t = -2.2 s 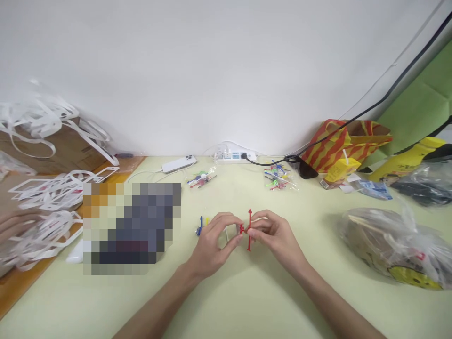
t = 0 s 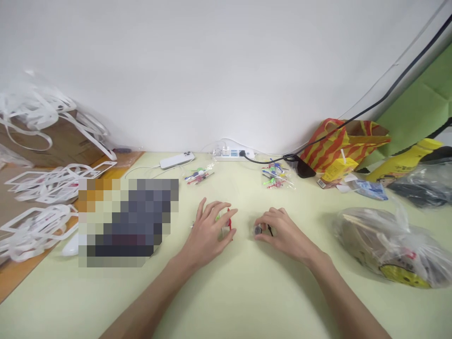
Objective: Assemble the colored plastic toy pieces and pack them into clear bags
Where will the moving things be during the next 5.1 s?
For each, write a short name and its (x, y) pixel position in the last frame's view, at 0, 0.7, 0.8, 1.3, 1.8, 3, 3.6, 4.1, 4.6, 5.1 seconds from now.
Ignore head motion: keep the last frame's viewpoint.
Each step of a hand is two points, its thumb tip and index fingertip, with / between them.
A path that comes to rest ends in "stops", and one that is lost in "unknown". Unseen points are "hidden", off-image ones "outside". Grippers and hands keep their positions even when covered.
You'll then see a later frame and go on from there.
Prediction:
red plastic toy arrow: (230, 223) (230, 223) (230, 223) (230, 223) (230, 223) (230, 223) (230, 223) (230, 223) (230, 223) (238, 229)
black plastic toy arrow: (270, 231) (270, 231) (270, 231) (259, 218) (249, 234) (245, 229) stops
black toy suction base: (258, 230) (244, 237) (241, 233) (237, 227) (242, 232) (240, 226) (240, 227) (241, 228) (240, 226) (243, 229)
green plastic toy arrow: hidden hidden hidden hidden hidden hidden hidden (210, 235) (213, 231) (223, 238)
left hand: (232, 230)/(240, 215) (242, 242)/(250, 236) (240, 238)/(247, 232) (237, 233)/(240, 223) (242, 238)/(245, 229) (239, 230)/(243, 225) (238, 229)/(241, 218) (221, 225)/(224, 212) (225, 231)/(227, 221) (234, 232)/(233, 226)
right hand: (254, 238)/(255, 233) (267, 219)/(271, 223) (269, 223)/(275, 227) (264, 221)/(265, 226) (249, 235)/(248, 233) (254, 220)/(261, 224) (258, 215)/(264, 218) (247, 226)/(245, 217) (242, 238)/(234, 222) (241, 235)/(236, 227)

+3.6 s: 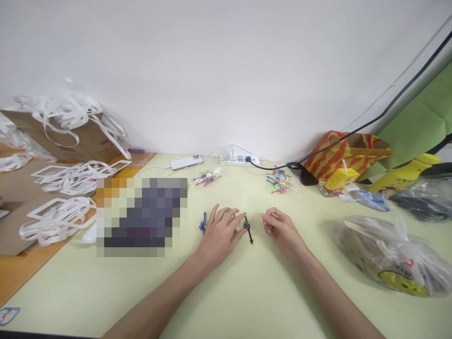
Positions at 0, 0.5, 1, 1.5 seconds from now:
green plastic toy arrow: hidden (217, 233) (219, 229) (229, 236)
left hand: (243, 228)/(246, 218) (227, 223)/(231, 212) (231, 230)/(232, 220) (239, 232)/(239, 226)
right hand: (263, 215)/(268, 219) (252, 225)/(250, 217) (246, 237)/(240, 222) (246, 234)/(241, 227)

